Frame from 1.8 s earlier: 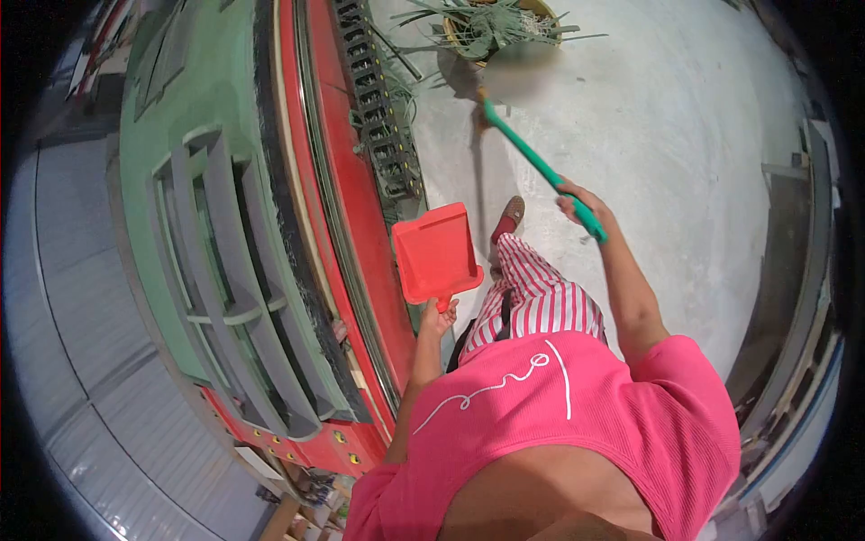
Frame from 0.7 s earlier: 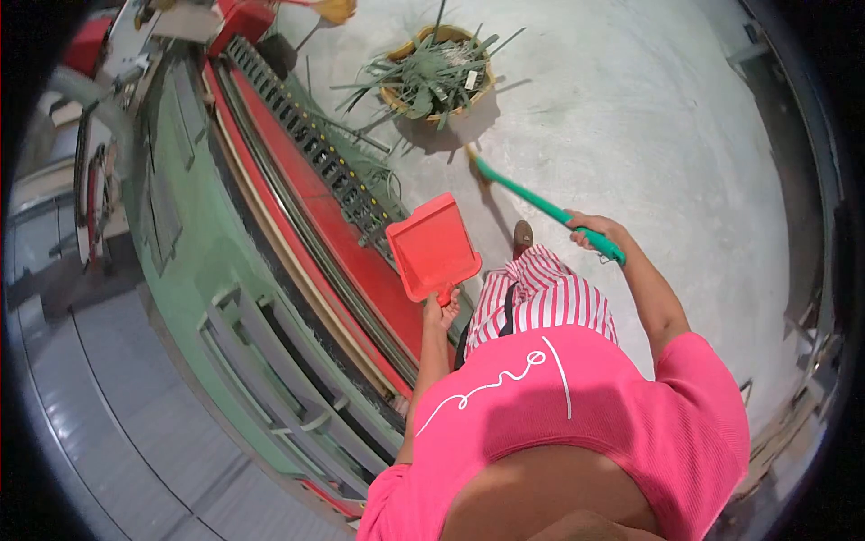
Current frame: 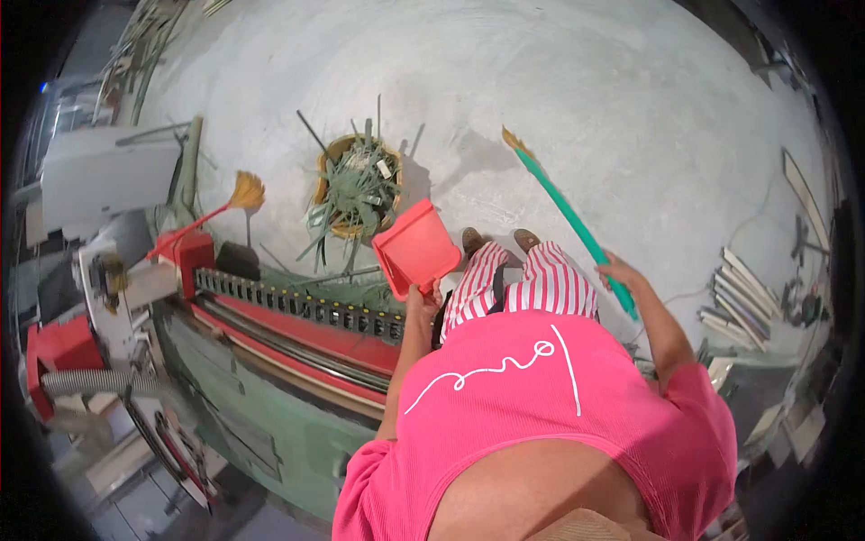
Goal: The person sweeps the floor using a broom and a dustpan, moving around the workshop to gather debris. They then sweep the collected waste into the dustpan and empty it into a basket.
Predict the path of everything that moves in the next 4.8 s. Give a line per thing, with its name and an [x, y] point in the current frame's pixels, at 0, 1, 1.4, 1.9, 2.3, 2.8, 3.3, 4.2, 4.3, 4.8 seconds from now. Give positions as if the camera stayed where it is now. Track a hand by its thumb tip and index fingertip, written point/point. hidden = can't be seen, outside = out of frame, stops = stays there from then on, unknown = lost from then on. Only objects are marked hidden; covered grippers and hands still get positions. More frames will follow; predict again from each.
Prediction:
red plastic dustpan: [416, 250] [417, 216] [428, 222] [421, 232] [424, 234] [457, 221] [461, 254] [473, 209] [469, 208] [468, 196]
green-handled straw broom: [566, 212] [515, 206] [630, 294] [576, 242] [569, 234] [671, 301] [599, 208] [684, 265] [675, 247] [594, 156]
left hand: [419, 283]/[432, 277] [400, 246]/[414, 248] [410, 255]/[424, 257] [404, 264]/[419, 265] [409, 263]/[423, 264] [437, 256]/[453, 255] [447, 281]/[461, 278] [457, 239]/[470, 238] [452, 238]/[466, 238] [453, 227]/[468, 226]
right hand: [597, 269]/[596, 253] [522, 236]/[520, 241] [614, 309]/[615, 311] [558, 259]/[561, 261] [570, 271]/[569, 266] [658, 297]/[655, 301] [593, 233]/[591, 234] [675, 260]/[674, 265] [663, 245]/[664, 251] [597, 190]/[596, 189]

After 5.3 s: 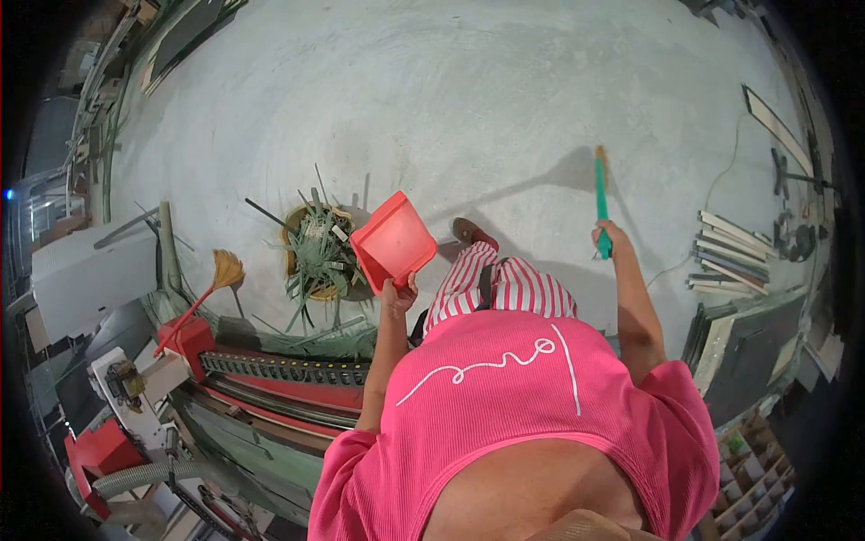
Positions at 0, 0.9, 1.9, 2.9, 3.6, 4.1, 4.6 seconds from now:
red plastic dustpan: [393, 243] [377, 265] [373, 263] [370, 294] [425, 328] [411, 282] [418, 290]
green-handled straw broom: [601, 202] [455, 166] [432, 173] [410, 175] [393, 231] [394, 135] [423, 167]
left hand: [395, 278]/[407, 271] [386, 292]/[396, 284] [383, 289]/[394, 281] [390, 311]/[396, 301] [444, 336]/[445, 324] [440, 292]/[440, 280] [443, 295]/[444, 282]
right hand: [596, 221]/[597, 223] [489, 188]/[487, 182] [470, 185]/[473, 190] [448, 185]/[452, 184] [414, 223]/[419, 220] [423, 113]/[429, 112] [448, 134]/[446, 139]

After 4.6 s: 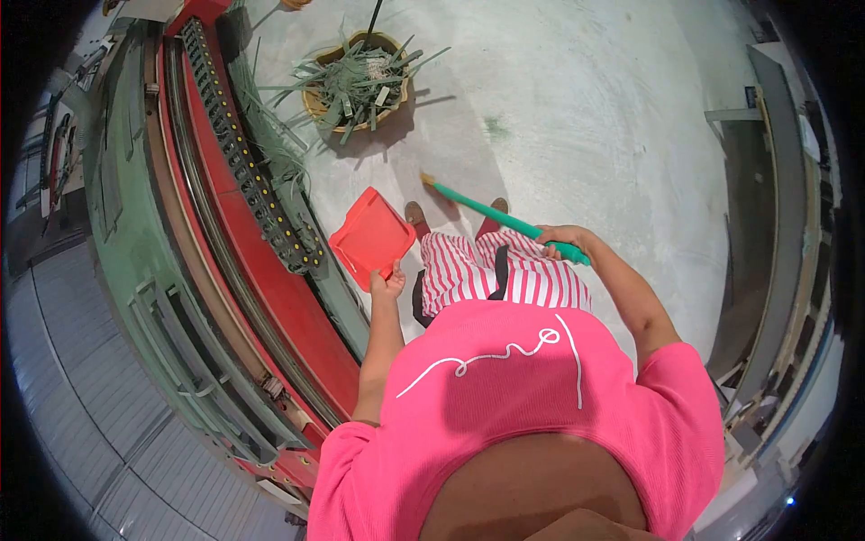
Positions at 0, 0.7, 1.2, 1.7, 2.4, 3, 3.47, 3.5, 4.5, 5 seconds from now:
red plastic dustpan: [372, 238] [370, 248] [358, 234] [305, 151] [301, 117] [330, 92] [328, 104] [328, 105] [352, 94] [344, 99]
green-handled straw broom: [501, 218] [535, 219] [505, 163] [452, 106] [433, 63] [482, 138] [542, 106] [542, 108] [507, 165] [497, 179]
left hand: [379, 266]/[391, 260] [377, 274]/[390, 268] [362, 259]/[375, 255] [309, 183]/[321, 178] [294, 145]/[308, 144] [314, 122]/[329, 123] [313, 131]/[326, 134] [313, 133]/[326, 135] [335, 122]/[348, 127] [331, 125]/[344, 131]
right hand: [542, 241]/[535, 233] [586, 248]/[577, 233] [552, 194]/[548, 195] [485, 130]/[488, 140] [451, 87]/[451, 96] [500, 194]/[491, 201] [527, 142]/[535, 138] [527, 144]/[534, 140] [497, 198]/[502, 198] [487, 237]/[492, 233]

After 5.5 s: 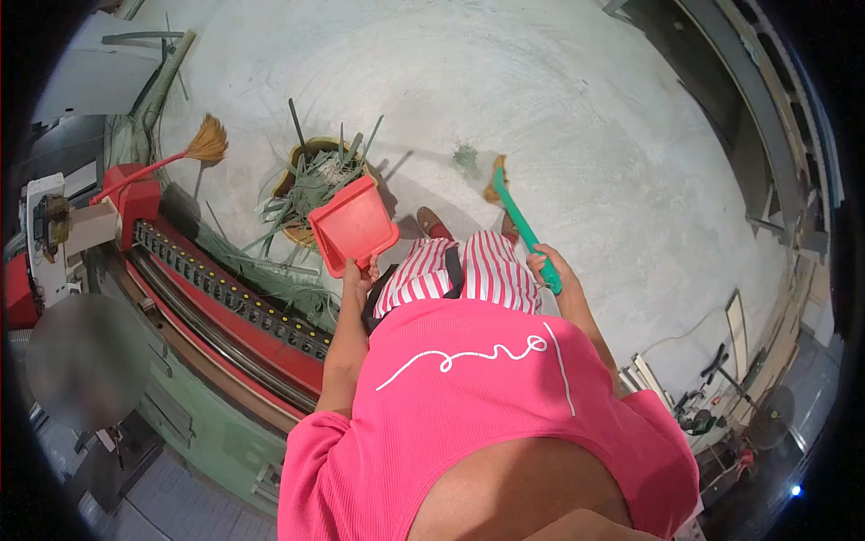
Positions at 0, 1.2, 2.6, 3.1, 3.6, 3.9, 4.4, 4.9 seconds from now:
red plastic dustpan: [353, 226] [358, 226] [404, 272] [424, 306] [434, 240] [437, 211] [439, 199] [441, 202]
green-handled straw broom: [519, 220] [535, 150] [518, 181] [541, 196] [531, 172] [514, 177] [505, 168] [497, 181]
left hand: [356, 257]/[369, 254] [362, 267]/[375, 262] [423, 296]/[432, 287] [450, 319]/[454, 312] [442, 271]/[452, 271] [441, 237]/[448, 240] [446, 217]/[446, 223] [447, 220]/[446, 227]
right hand: [538, 246]/[540, 254] [524, 170]/[528, 175] [561, 213]/[550, 189] [587, 215]/[573, 197] [564, 199]/[563, 197] [547, 209]/[547, 202] [541, 209]/[543, 193] [535, 207]/[534, 193]

